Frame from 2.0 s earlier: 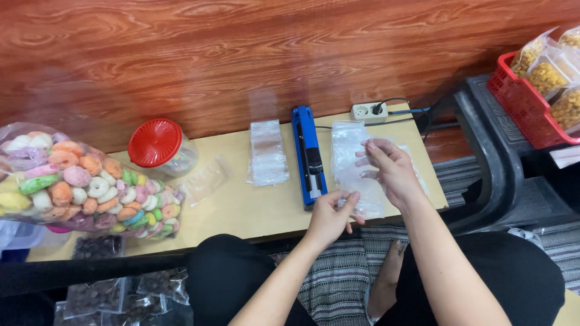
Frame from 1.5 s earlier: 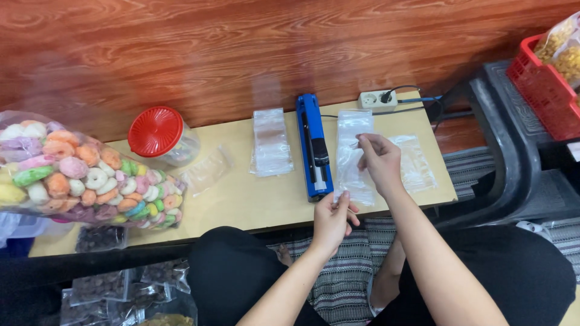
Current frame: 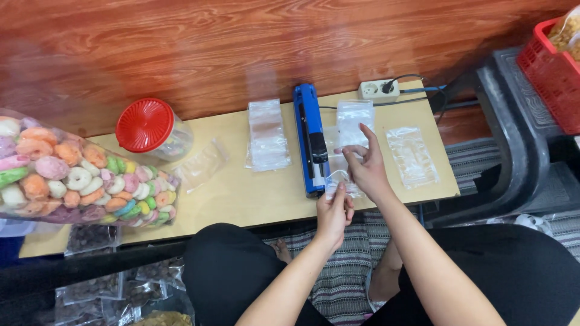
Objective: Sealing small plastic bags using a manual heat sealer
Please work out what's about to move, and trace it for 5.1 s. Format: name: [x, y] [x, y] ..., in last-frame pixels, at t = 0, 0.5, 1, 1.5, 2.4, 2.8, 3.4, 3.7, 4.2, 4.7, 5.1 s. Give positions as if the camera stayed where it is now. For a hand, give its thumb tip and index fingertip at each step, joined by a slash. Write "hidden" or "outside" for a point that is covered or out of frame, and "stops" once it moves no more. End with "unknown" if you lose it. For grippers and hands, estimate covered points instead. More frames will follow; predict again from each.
small clear plastic zip bag: [344, 162] [348, 165] [371, 163] [358, 163] [360, 159] [361, 158] [375, 181] [377, 177] [345, 150] [337, 151] [333, 150]
left hand: [341, 181]/[351, 201] [348, 185]/[352, 201] [366, 184]/[366, 201] [364, 184]/[366, 203] [361, 185]/[359, 200] [371, 184]/[367, 198] [378, 210]/[366, 218] [367, 196]/[362, 218] [368, 216]/[362, 230] [298, 142]/[297, 136] [323, 157]/[323, 137]
right hand: [346, 150]/[361, 126] [352, 153]/[367, 125] [376, 188]/[373, 193] [368, 187]/[365, 193] [383, 179]/[371, 191] [395, 183]/[374, 200] [383, 169]/[377, 160] [387, 166]/[383, 158] [353, 133]/[357, 121] [340, 146]/[335, 121] [335, 147]/[332, 122]

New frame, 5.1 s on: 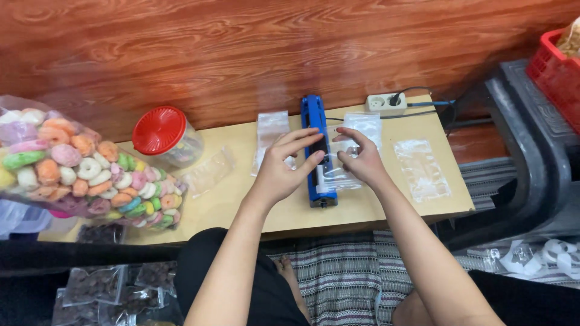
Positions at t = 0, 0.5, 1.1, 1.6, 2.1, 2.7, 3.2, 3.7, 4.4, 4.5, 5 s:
left hand: [324, 156]/[325, 136] [293, 181]/[291, 184] [292, 167]/[293, 165] [320, 153]/[324, 137] [320, 154]/[324, 139] [322, 165]/[326, 147] [322, 167]/[326, 148] [322, 170]/[326, 151] [320, 171]/[325, 153] [322, 166]/[326, 152] [321, 160]/[327, 151]

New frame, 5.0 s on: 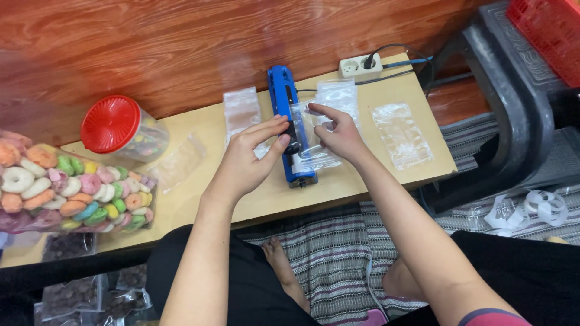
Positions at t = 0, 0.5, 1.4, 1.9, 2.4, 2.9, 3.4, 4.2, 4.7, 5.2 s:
left hand: [287, 138]/[293, 126] [289, 141]/[291, 124] [291, 154]/[294, 134] [295, 162]/[297, 141] [297, 165]/[297, 144] [298, 166]/[298, 146] stops

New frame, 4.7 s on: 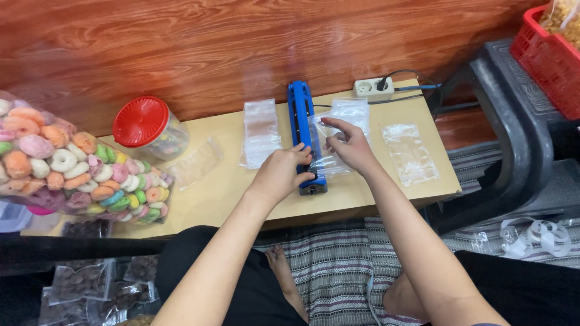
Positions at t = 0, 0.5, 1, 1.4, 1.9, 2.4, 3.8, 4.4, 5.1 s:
small clear plastic zip bag: [330, 145] [331, 146] [338, 138] [356, 114] [348, 126] [355, 133] [377, 202] [353, 174] [358, 191]
left hand: [311, 178]/[313, 160] [311, 175]/[313, 158] [297, 133]/[292, 111] [310, 158]/[309, 156] [322, 162]/[325, 165] [335, 158]/[335, 172] [354, 168]/[356, 193] [357, 180]/[352, 193] [369, 196]/[357, 206]
right hand: [329, 140]/[323, 119] [329, 139]/[322, 120] [340, 132]/[332, 109] [363, 103]/[364, 73] [354, 113]/[353, 85] [365, 116]/[362, 90] [386, 185]/[383, 166] [348, 205]/[351, 191] [365, 205]/[362, 189]

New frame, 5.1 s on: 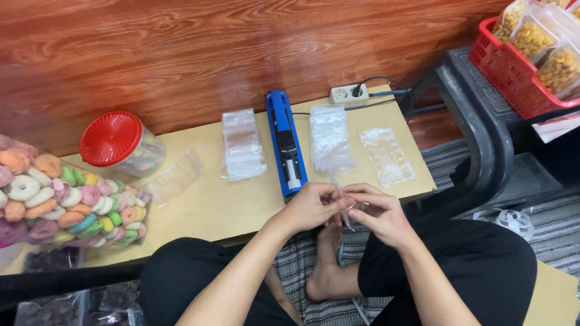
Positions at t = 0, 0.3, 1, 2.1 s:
small clear plastic zip bag: [342, 197] [343, 198] [336, 189] [333, 178]
left hand: [353, 203]/[342, 212] [350, 197]/[342, 212] [349, 207]/[335, 208] [339, 193]/[329, 202]
right hand: [350, 211]/[345, 195] [351, 211]/[345, 194] [349, 204]/[342, 195] [350, 198]/[349, 195]

